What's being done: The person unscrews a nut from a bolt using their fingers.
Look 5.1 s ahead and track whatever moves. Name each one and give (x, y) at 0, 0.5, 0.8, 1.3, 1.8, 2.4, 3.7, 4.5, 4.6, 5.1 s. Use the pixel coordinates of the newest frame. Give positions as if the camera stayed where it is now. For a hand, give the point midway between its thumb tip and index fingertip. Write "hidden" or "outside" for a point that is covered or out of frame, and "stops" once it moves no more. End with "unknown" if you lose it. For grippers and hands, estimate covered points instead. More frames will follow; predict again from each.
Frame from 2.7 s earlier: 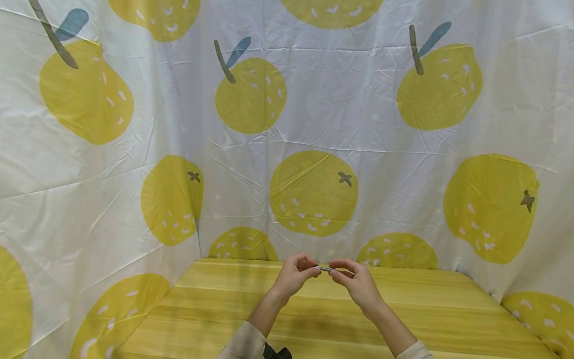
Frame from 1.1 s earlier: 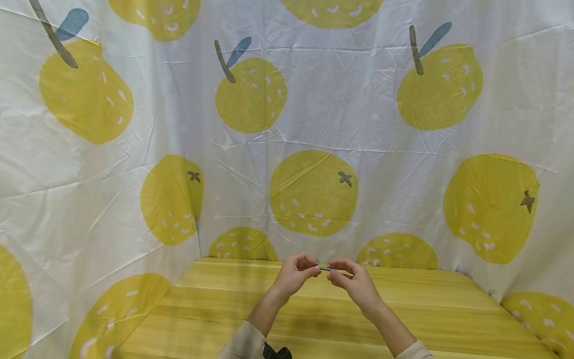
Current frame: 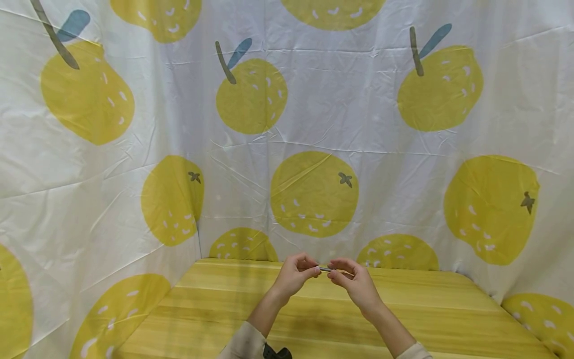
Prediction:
metal bolt: (326, 269) (325, 270) (325, 269) (325, 269) (325, 269) (325, 270) (316, 273) (310, 294) (310, 297) (309, 308)
small metal nut: (332, 270) (332, 271) (332, 269) (332, 270) (332, 269) (333, 270) (338, 274) (340, 294) (341, 296) (341, 309)
left hand: (328, 269) (327, 269) (328, 269) (328, 269) (327, 269) (327, 269) (318, 274) (312, 297) (312, 300) (311, 308)
right hand: (338, 269) (338, 270) (338, 268) (337, 271) (338, 269) (338, 269) (344, 273) (345, 297) (347, 300) (348, 311)

